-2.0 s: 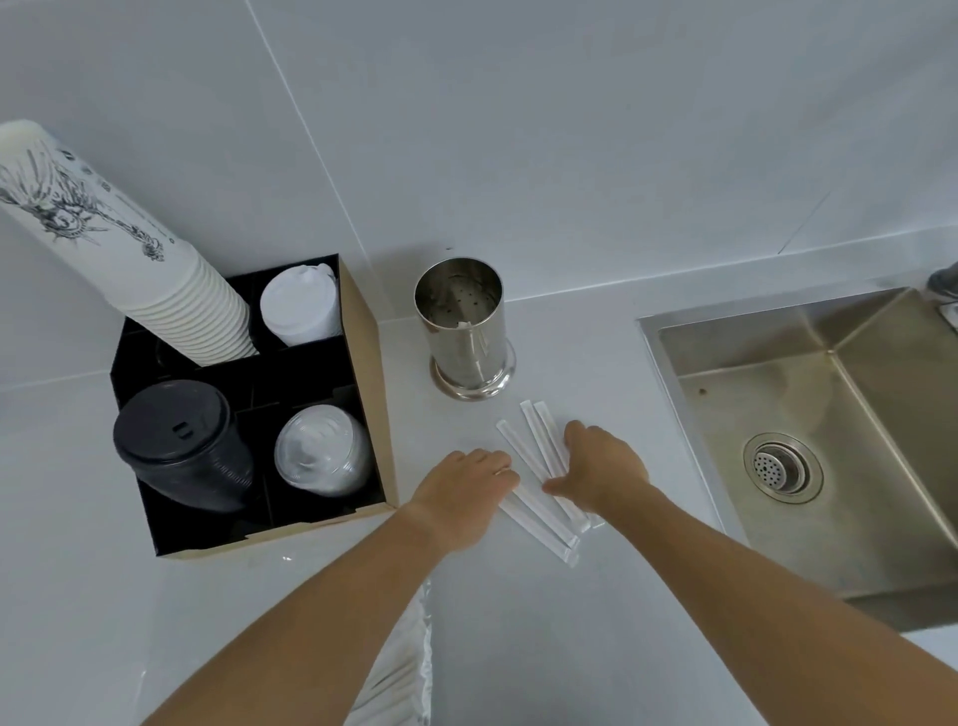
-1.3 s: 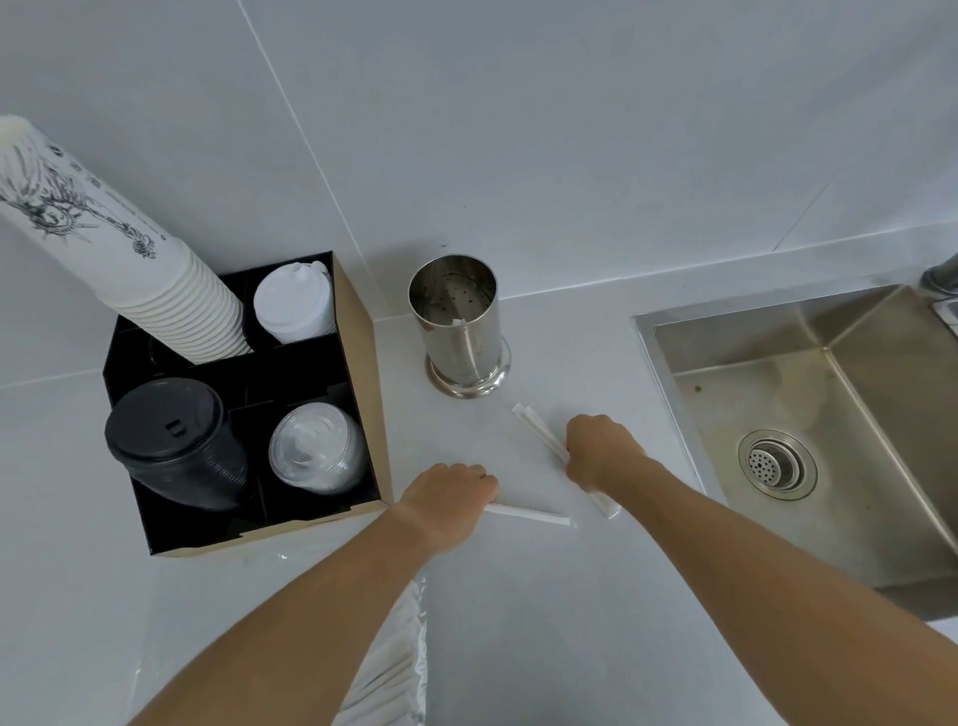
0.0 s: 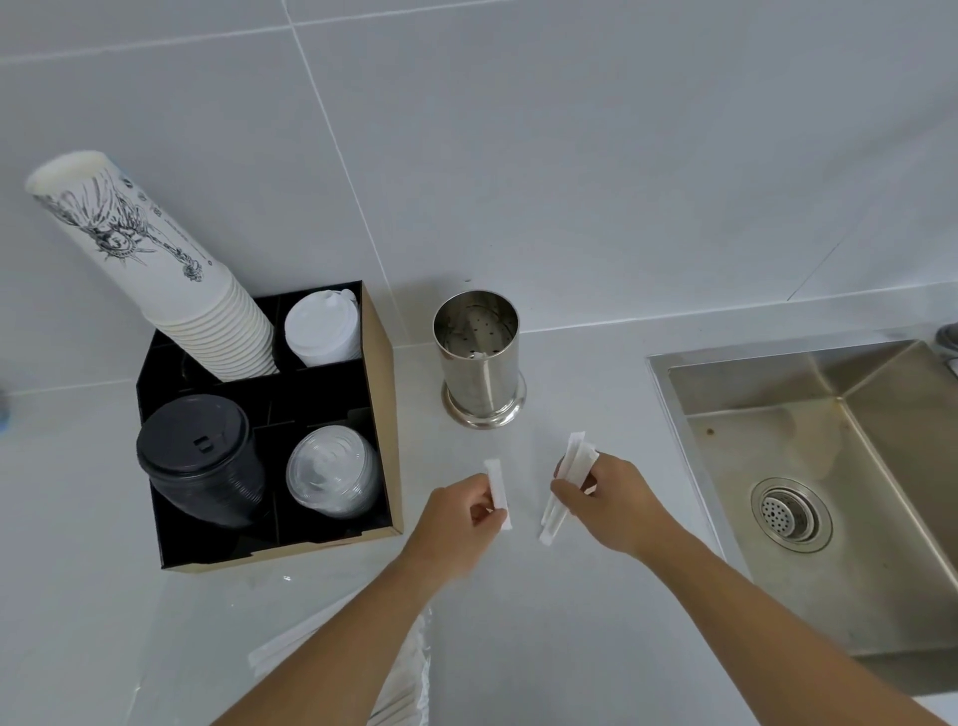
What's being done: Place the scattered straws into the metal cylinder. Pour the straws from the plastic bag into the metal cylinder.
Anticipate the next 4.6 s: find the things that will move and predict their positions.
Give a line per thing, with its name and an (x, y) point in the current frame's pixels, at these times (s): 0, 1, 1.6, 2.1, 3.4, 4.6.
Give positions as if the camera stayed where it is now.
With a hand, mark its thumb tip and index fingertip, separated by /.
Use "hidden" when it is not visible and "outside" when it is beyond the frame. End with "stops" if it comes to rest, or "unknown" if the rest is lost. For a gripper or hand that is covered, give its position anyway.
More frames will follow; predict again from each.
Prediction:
pair of white wrapped straws: (497, 494) (409, 303) (439, 333) hidden hidden hidden
small bunch of white wrapped straws: (567, 486) (532, 264) (500, 309) hidden hidden hidden
clear plastic bag: (277, 651) (277, 651) (277, 651) (277, 651) (277, 651) outside
large bundle of white wrapped straws: (389, 681) (389, 681) (389, 681) (389, 681) (389, 681) outside
left hand: (501, 508)/(501, 507) (438, 322)/(441, 322) (451, 342)/(458, 344) (451, 348)/(457, 348) (157, 694)/(173, 687) outside
right hand: (557, 479)/(563, 483) (522, 267)/(520, 275) (497, 325)/(500, 327) (493, 342)/(484, 340) (478, 584)/(469, 580) (382, 720)/outside

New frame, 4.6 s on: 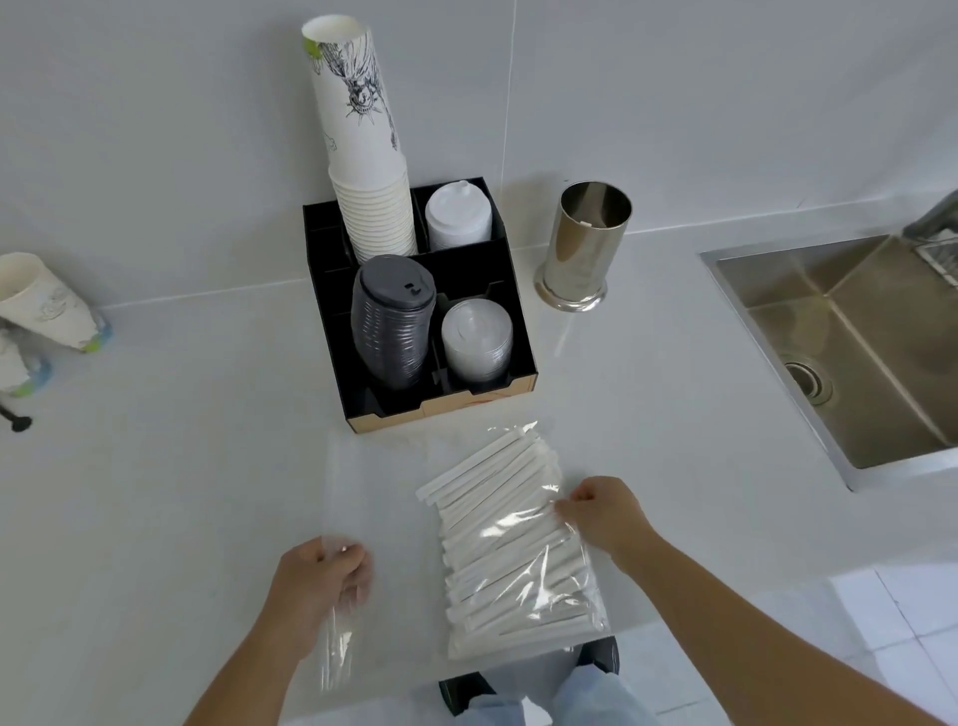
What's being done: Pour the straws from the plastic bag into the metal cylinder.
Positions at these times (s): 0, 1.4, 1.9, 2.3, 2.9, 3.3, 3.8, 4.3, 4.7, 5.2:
clear plastic bag: (457, 554) (700, 475) (691, 474) (681, 478) stops
large bundle of white wrapped straws: (512, 546) (735, 487) (740, 483) (748, 473) stops
left hand: (359, 561)/(365, 572) (602, 471)/(599, 474) (646, 469)/(632, 422) (626, 434)/(612, 394) (588, 382)/(585, 366) (578, 375)/(578, 363) (587, 367)/(589, 370) (588, 379)/(591, 371) (573, 381)/(577, 389) (561, 389)/(572, 398)
right hand: (562, 511)/(583, 512) (796, 430)/(794, 440) (722, 448)/(711, 429) (685, 427)/(677, 410) (670, 419)/(662, 398) stops

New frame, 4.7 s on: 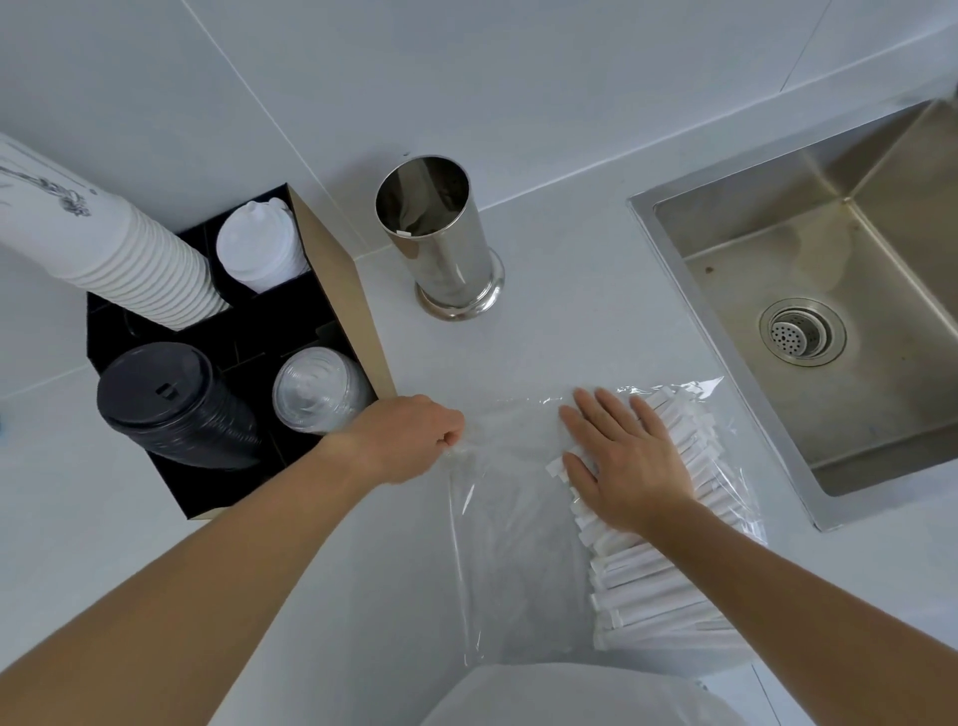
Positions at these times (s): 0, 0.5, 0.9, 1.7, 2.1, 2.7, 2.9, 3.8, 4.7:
left hand: (441, 429)/(445, 440) (430, 439)/(442, 451) (461, 463)/(491, 451) (440, 485)/(452, 490) (440, 509)/(472, 480) (433, 561)/(449, 534) (452, 549)/(443, 524) (406, 575)/(405, 553) (441, 635)/(448, 633)
right hand: (573, 456)/(574, 416) (574, 456)/(573, 418) (572, 456)/(571, 415) (572, 458)/(573, 418) (572, 459)/(573, 419) (569, 462)/(569, 420) (571, 458)/(571, 416) (571, 457)/(571, 415) (589, 423)/(583, 389)

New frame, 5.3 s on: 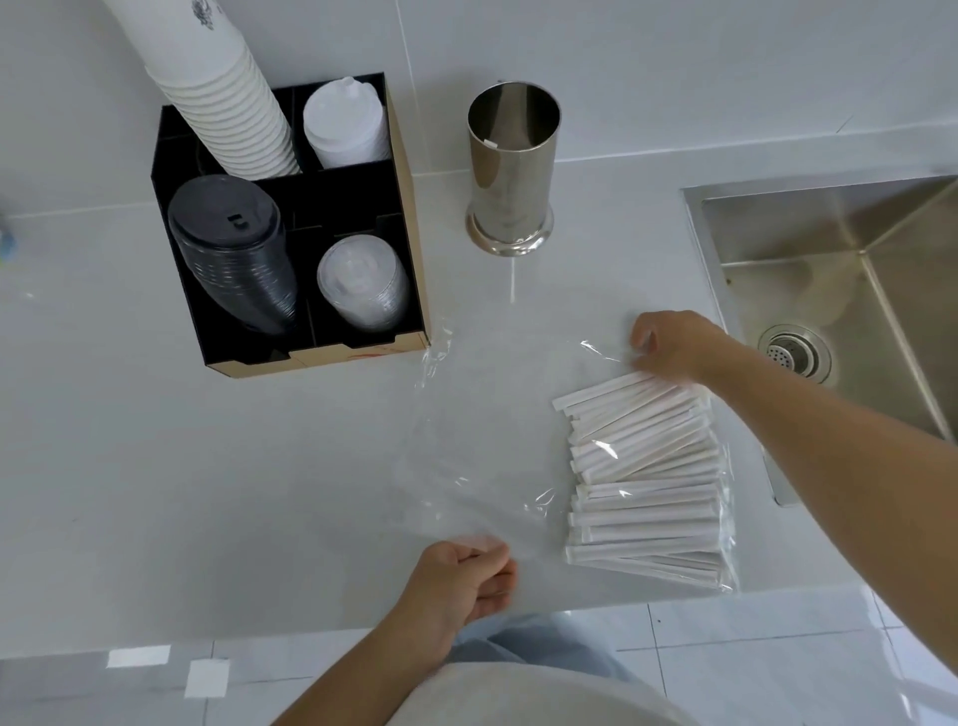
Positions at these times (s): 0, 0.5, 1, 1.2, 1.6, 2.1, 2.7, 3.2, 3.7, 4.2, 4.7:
clear plastic bag: (569, 457) (575, 440) (574, 388) (556, 338) (521, 256) (518, 79) outside outside outside outside outside
large bundle of white wrapped straws: (647, 479) (643, 471) (642, 426) (642, 387) (636, 280) (648, 175) (622, 169) (657, 103) (683, 119) (813, 165) (816, 112)
left hand: (507, 548)/(512, 552) (506, 528)/(512, 536) (506, 474)/(509, 479) (498, 448)/(501, 452) (483, 363)/(489, 368) (421, 226)/(446, 217) (549, 94)/(626, 82) outside (557, 17)/outside (633, 75)/(744, 49) (605, 36)/(741, 21)
right hand: (638, 359)/(635, 353) (667, 347)/(669, 354) (724, 317)/(722, 324) (748, 269)/(746, 280) (784, 104)/(790, 131) outside unknown

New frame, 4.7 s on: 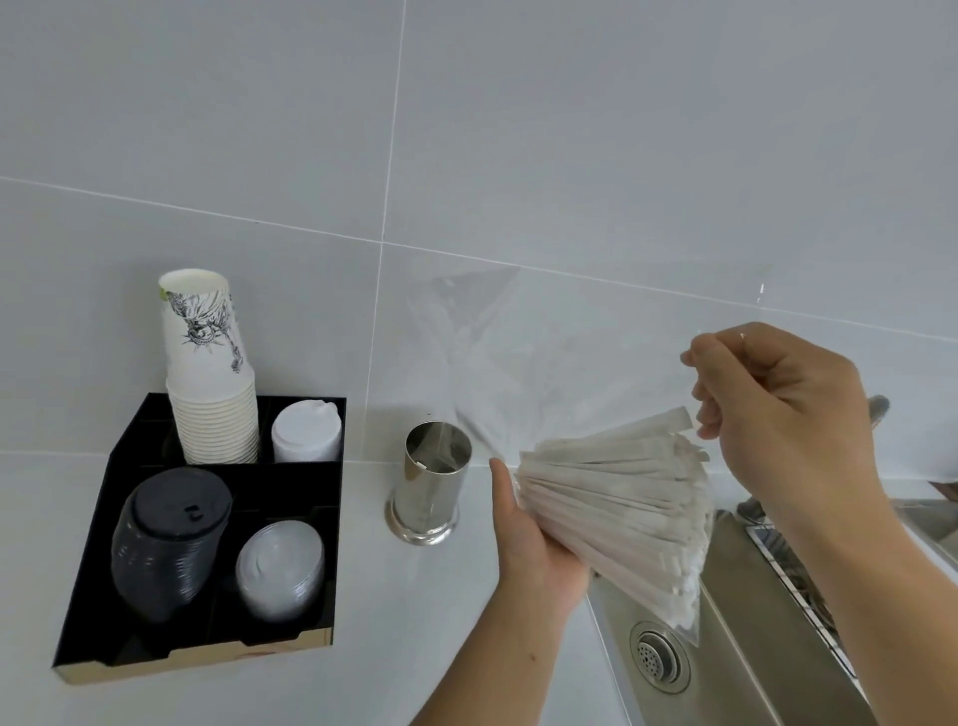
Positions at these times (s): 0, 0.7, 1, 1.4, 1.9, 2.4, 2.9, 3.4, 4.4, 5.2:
clear plastic bag: (584, 419) (521, 408) (524, 407) (518, 401) (510, 371) (491, 372) (491, 364) (466, 362) (462, 323) (494, 299)
large bundle of white wrapped straws: (621, 509) (554, 498) (554, 491) (545, 490) (554, 456) (543, 452) (538, 440) (504, 427) (473, 425) (443, 440)
left hand: (508, 450)/(577, 450) (481, 465)/(535, 444) (483, 466)/(539, 450) (484, 442)/(531, 437) (471, 430)/(504, 421) (483, 435)/(506, 423) (475, 432)/(496, 422) (462, 432)/(492, 429) (466, 439)/(486, 445) (480, 439)/(502, 443)
right hand: (706, 338)/(686, 373) (605, 332)/(591, 362) (611, 318)/(601, 360) (588, 305)/(580, 342) (565, 257)/(561, 293) (543, 259)/(546, 287) (561, 327)/(566, 351) (504, 303)/(511, 317) (497, 261)/(500, 279) (513, 216)/(515, 238)

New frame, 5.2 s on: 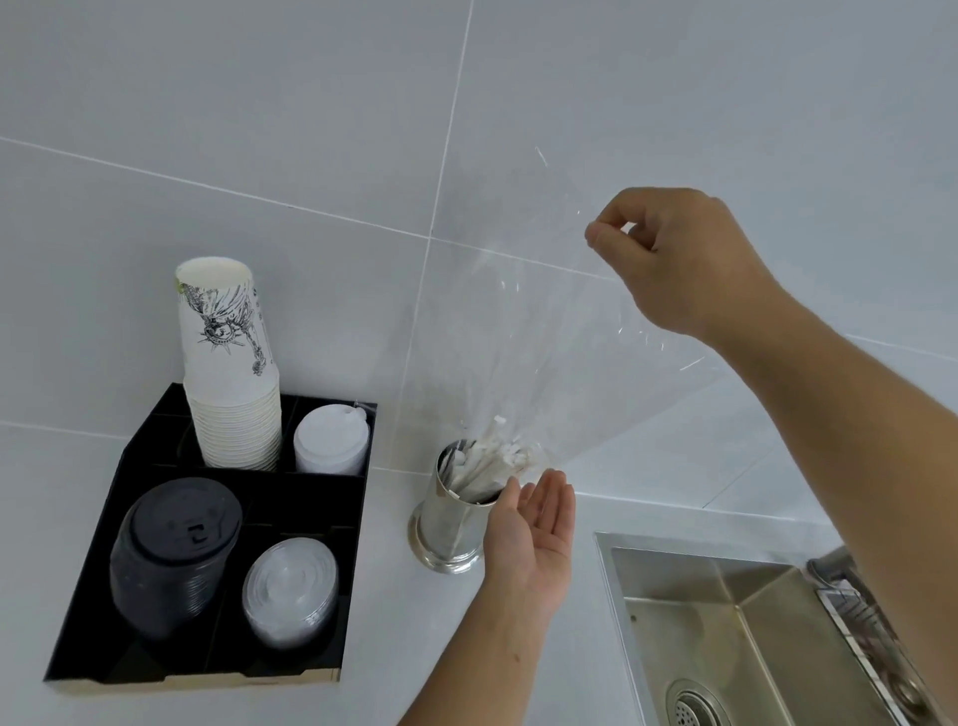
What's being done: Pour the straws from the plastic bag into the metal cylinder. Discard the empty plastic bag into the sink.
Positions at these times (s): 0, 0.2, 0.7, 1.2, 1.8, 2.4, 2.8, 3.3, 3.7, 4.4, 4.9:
clear plastic bag: (561, 322) (571, 318) (611, 280) (703, 272) (844, 362) (762, 557) (653, 657) outside outside outside outside
left hand: (523, 476)/(547, 481) (534, 475)/(560, 480) (550, 470)/(573, 474) (578, 467)/(593, 470) (571, 514)/(586, 515) (528, 566)/(531, 579) (465, 691)/(464, 691) outside outside outside outside
right hand: (598, 219)/(597, 247) (613, 229)/(616, 257) (727, 153)/(712, 189) (904, 139)/(875, 186) outside outside (875, 713)/outside outside outside outside outside

